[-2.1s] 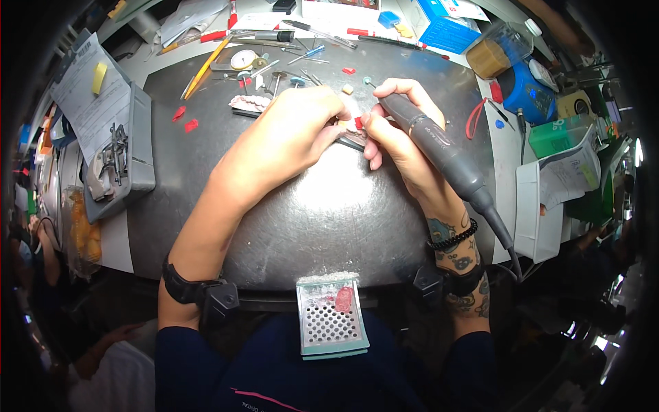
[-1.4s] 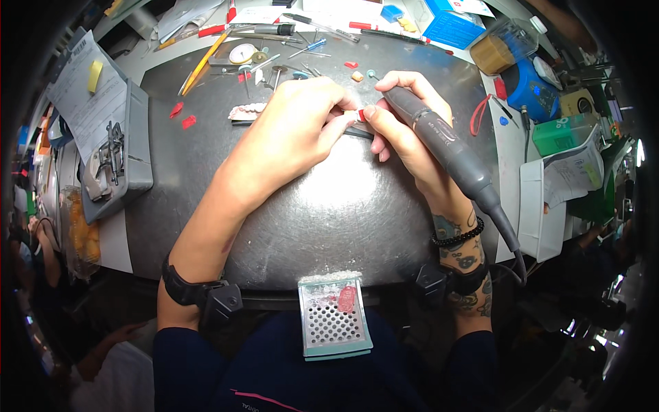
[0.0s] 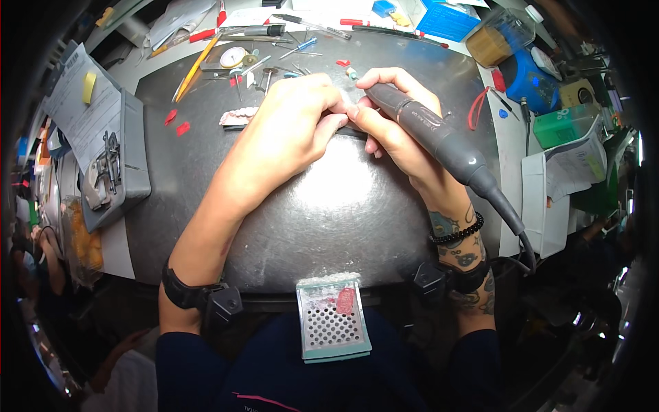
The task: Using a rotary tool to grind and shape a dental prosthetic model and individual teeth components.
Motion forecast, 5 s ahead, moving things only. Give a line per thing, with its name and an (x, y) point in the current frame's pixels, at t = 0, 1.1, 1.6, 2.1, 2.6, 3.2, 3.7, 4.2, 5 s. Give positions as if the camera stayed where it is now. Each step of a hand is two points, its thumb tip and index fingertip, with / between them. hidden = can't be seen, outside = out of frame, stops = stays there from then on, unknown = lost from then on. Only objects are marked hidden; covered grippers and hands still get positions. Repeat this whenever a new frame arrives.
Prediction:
dark grey rotary handpiece: (432, 134) (479, 114) (479, 120) (478, 119) (494, 123) (428, 147) (432, 146) (437, 131) (447, 103)
small yellowish tooth crown: hidden (365, 101) (369, 106) (368, 107) (341, 100) (338, 115) hidden hidden hidden
left hand: (341, 115)/(337, 107) (359, 117)/(369, 88) (361, 124)/(369, 93) (360, 125)/(368, 95) (328, 108)/(330, 90) (336, 120)/(334, 110) (342, 122)/(340, 108) (351, 116)/(347, 116) (396, 104)/(392, 100)
right hand: (356, 109)/(360, 87) (478, 98)/(447, 92) (462, 101)/(431, 96) (461, 96)/(432, 96) (424, 71)/(405, 58) (363, 102)/(367, 82) (365, 103)/(369, 83) (371, 103)/(378, 82) (391, 85)/(401, 67)

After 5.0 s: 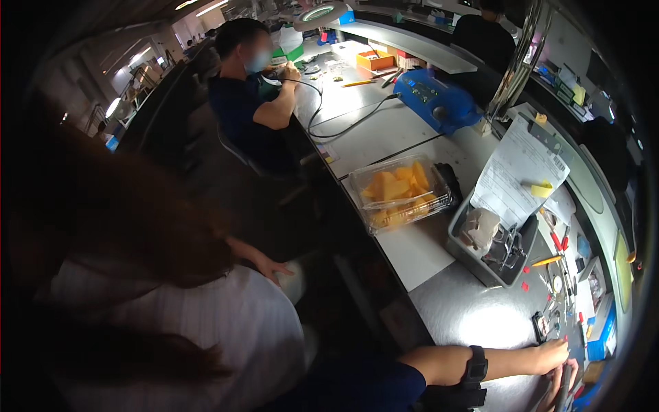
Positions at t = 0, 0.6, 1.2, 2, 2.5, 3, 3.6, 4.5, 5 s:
dark grey rotary handpiece: (564, 386) (563, 386) (551, 396) (577, 397) (574, 395) (573, 396) (560, 399) (561, 397) (566, 403)
small yellowish tooth crown: hidden hidden hidden (565, 361) (563, 365) (561, 366) (542, 352) (553, 350) (565, 352)
dental model on black hinged articulator: (543, 340) (543, 340) (543, 340) (543, 340) (543, 340) (543, 340) (543, 340) (551, 348) (561, 355)
left hand: (551, 368)/(552, 365) (549, 368)/(549, 363) (549, 363)/(550, 359) (567, 371)/(577, 362) (566, 375)/(575, 365) (564, 376)/(574, 366) (546, 358)/(550, 353) (557, 356)/(563, 350) (558, 374)/(577, 350)
right hand: (562, 361)/(570, 357) (558, 361)/(568, 357) (552, 364)/(559, 360) (582, 389)/(579, 385) (580, 386)/(576, 383) (579, 386)/(577, 382) (576, 360)/(574, 357) (567, 366)/(578, 358) (570, 373)/(582, 368)

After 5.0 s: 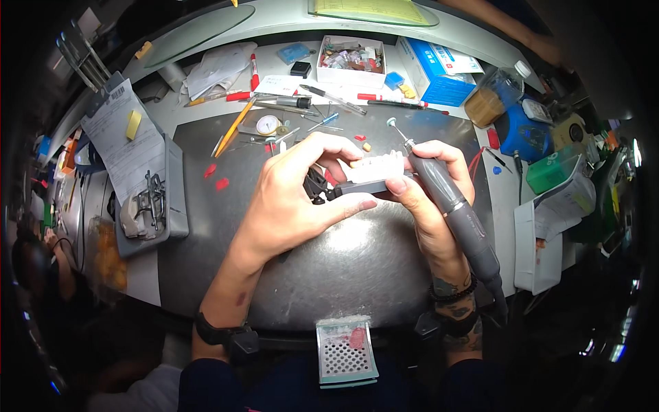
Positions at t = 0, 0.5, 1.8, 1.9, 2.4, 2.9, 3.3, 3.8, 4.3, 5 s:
dark grey rotary handpiece: (455, 209) (452, 210) hidden hidden hidden (481, 196) (477, 210) (477, 203) (479, 208) (430, 211)
small yellowish tooth crown: (355, 165) (354, 163) hidden hidden hidden hidden (364, 214) stops
dental model on black hinged articulator: (329, 187) (326, 187) (350, 154) (354, 153) (358, 140) (328, 209) (327, 214) stops
red articulating paper strip: hidden hidden hidden hidden hidden hidden (334, 178) (334, 178) (325, 167) (356, 184)
left hand: (367, 203)/(355, 151) (361, 199)/(355, 156) (382, 182)/(381, 145) (380, 181)/(378, 142) (396, 192)/(390, 153) (372, 215)/(376, 186) (341, 187)/(339, 166) (323, 169)/(327, 152) (316, 161)/(321, 148) (345, 179)/(346, 153)
right hand: (391, 179)/(416, 146) (393, 178)/(413, 149) (382, 150)/(389, 133) (379, 143)/(385, 128) (391, 132)/(393, 123) (436, 152)/(428, 143) (435, 159)/(433, 149) (433, 149)/(432, 142) (434, 154)/(433, 143) (371, 185)/(383, 157)

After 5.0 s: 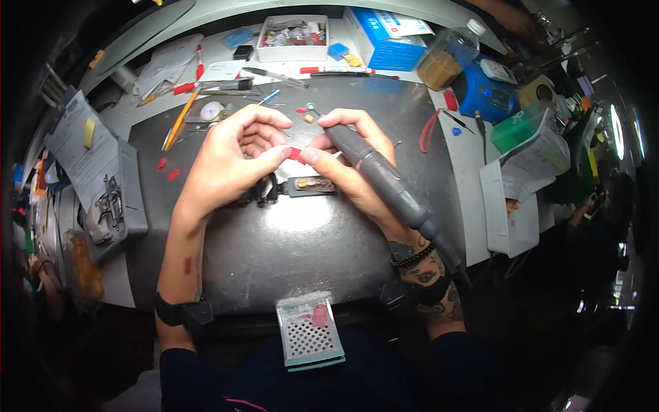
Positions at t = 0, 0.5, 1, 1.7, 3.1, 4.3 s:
dark grey rotary handpiece: (379, 175) (390, 172) (382, 176) (368, 187) (366, 187) (373, 182)
small yellowish tooth crown: (302, 183) (302, 183) (297, 159) (291, 160) stops
red articulating paper strip: (295, 154) (302, 157) (311, 148) (301, 151) (299, 154) (302, 157)
left hand: (286, 151)/(286, 125) (290, 150)/(290, 127) (294, 165)/(294, 153) (297, 161)/(295, 151) (295, 161)/(293, 152) (295, 164)/(292, 158)
right hand: (311, 154)/(322, 124) (320, 159)/(327, 129) (324, 152)/(330, 124) (315, 161)/(319, 137) stops

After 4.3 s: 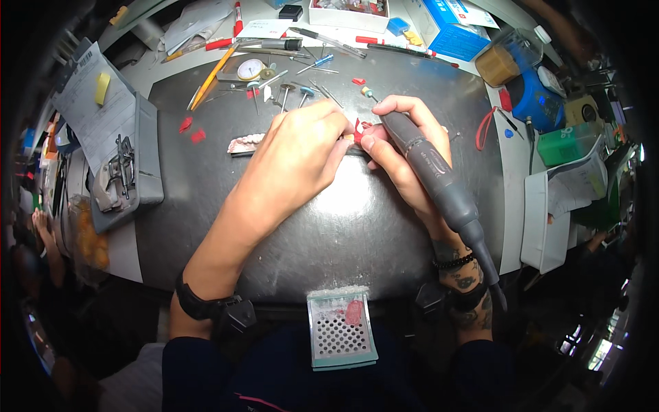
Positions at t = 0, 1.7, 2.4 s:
dark grey rotary handpiece: (432, 173) (494, 150) (486, 151)
small yellowish tooth crown: (348, 137) (385, 143) (386, 141)
left hand: (345, 140)/(343, 132) (375, 162)/(386, 135) (375, 156)/(388, 131)
right hand: (369, 138)/(376, 111) (489, 134)/(461, 114) (485, 135)/(461, 128)

